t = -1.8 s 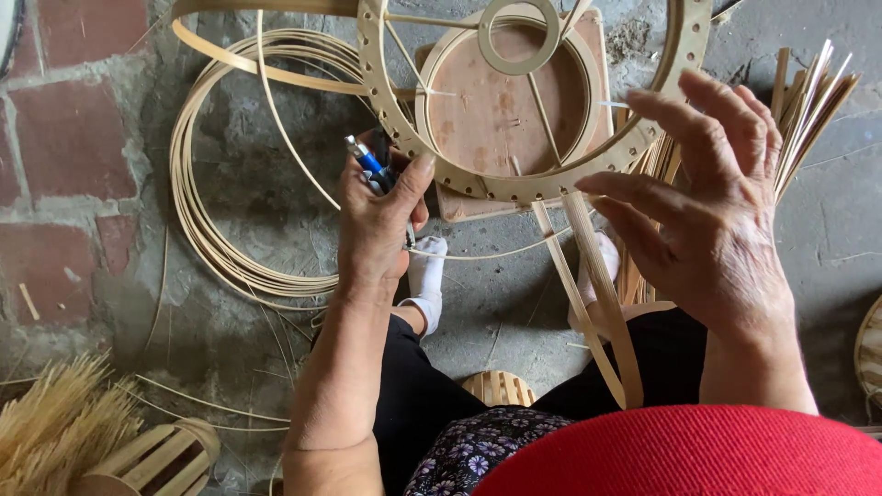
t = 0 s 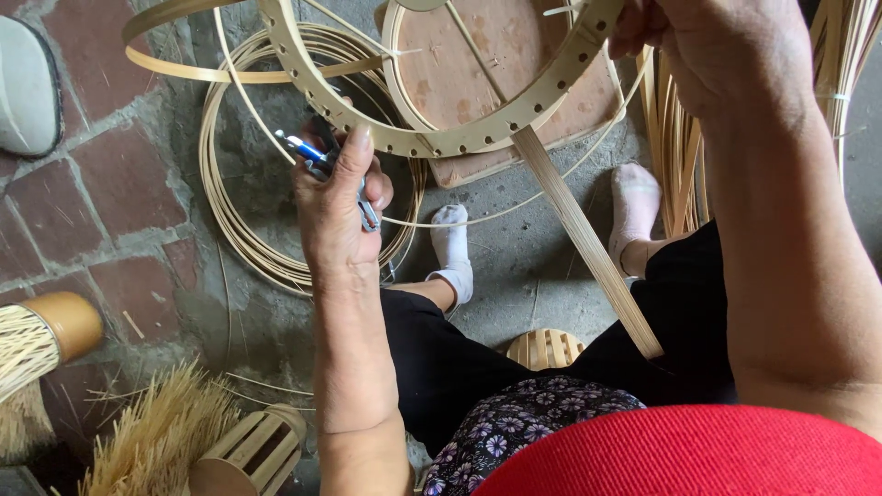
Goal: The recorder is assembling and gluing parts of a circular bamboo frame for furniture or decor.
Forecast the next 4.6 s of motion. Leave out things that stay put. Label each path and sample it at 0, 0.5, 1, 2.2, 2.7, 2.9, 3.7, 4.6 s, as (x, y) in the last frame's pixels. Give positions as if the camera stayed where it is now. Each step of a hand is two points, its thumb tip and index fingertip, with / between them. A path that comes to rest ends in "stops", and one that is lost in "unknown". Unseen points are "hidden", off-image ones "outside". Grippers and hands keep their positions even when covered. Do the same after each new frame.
perforated bamboo ring: (444, 28) (443, 22) outside outside stops
blue pen and small metal tool bunch: (327, 165) (325, 164) (338, 174) (342, 197) stops
left hand: (362, 133)/(346, 121) (365, 131)/(349, 134) (376, 145)/(360, 126) (377, 174)/(372, 158) (378, 176)/(377, 172) (380, 176)/(373, 160) (385, 178)/(376, 149) (378, 178)/(376, 159)

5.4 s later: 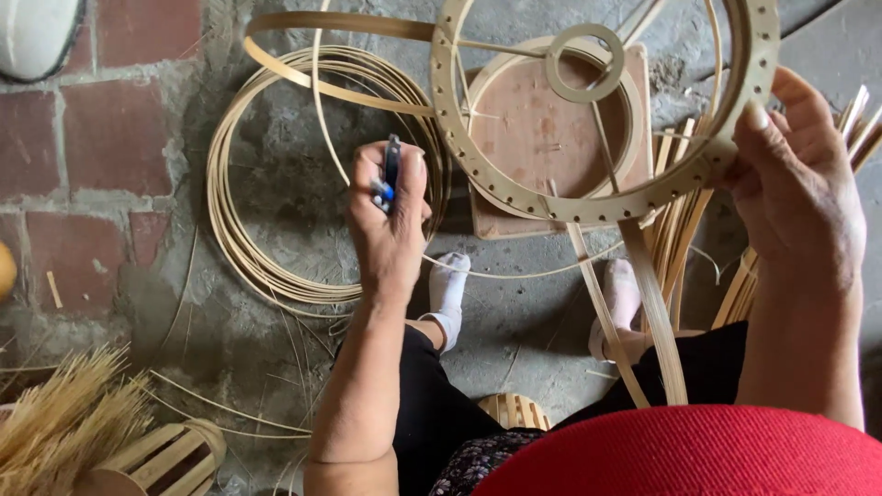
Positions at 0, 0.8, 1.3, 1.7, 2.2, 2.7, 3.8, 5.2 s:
perforated bamboo ring: (604, 66) (581, 89) (581, 75) (608, 66) (596, 69) (626, 55) (574, 77) (560, 75)
blue pen and small metal tool bunch: (386, 182) (467, 234) (538, 266) (579, 263) (581, 270) (526, 259) (503, 251) (505, 238)
left hand: (426, 163)/(415, 155) (495, 219)/(511, 182) (561, 231)/(569, 199) (586, 219)/(598, 195) (594, 224)/(600, 196) (546, 210)/(570, 191) (527, 216)/(543, 187) (535, 216)/(536, 185)
right hand: (746, 116)/(747, 77) (725, 125)/(709, 103) (736, 108)/(722, 91) (754, 126)/(750, 133) (743, 135)/(738, 135) (758, 125)/(731, 125) (711, 134)/(690, 117) (695, 138)/(672, 131)

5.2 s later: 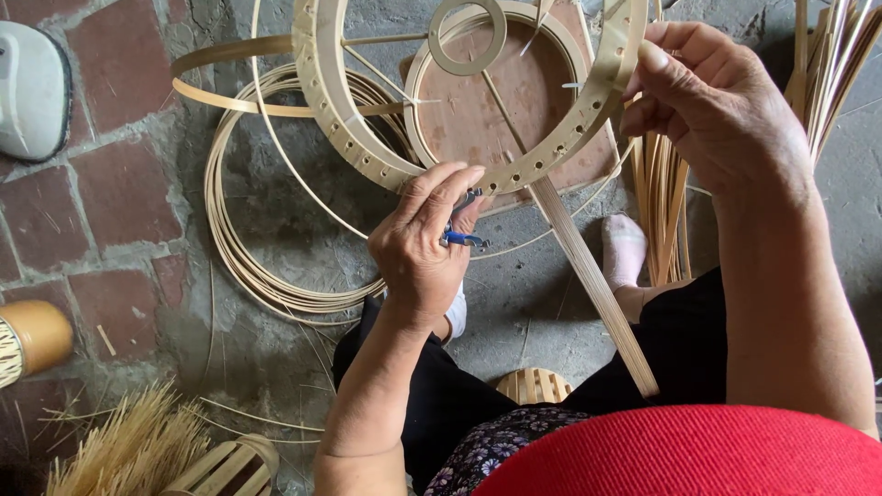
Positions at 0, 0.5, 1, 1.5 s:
blue pen and small metal tool bunch: (459, 231) (448, 232) (443, 232) (441, 234)
right hand: (649, 61)/(633, 55) (644, 75)/(629, 52) (658, 50)/(627, 54) (659, 32)/(621, 39)

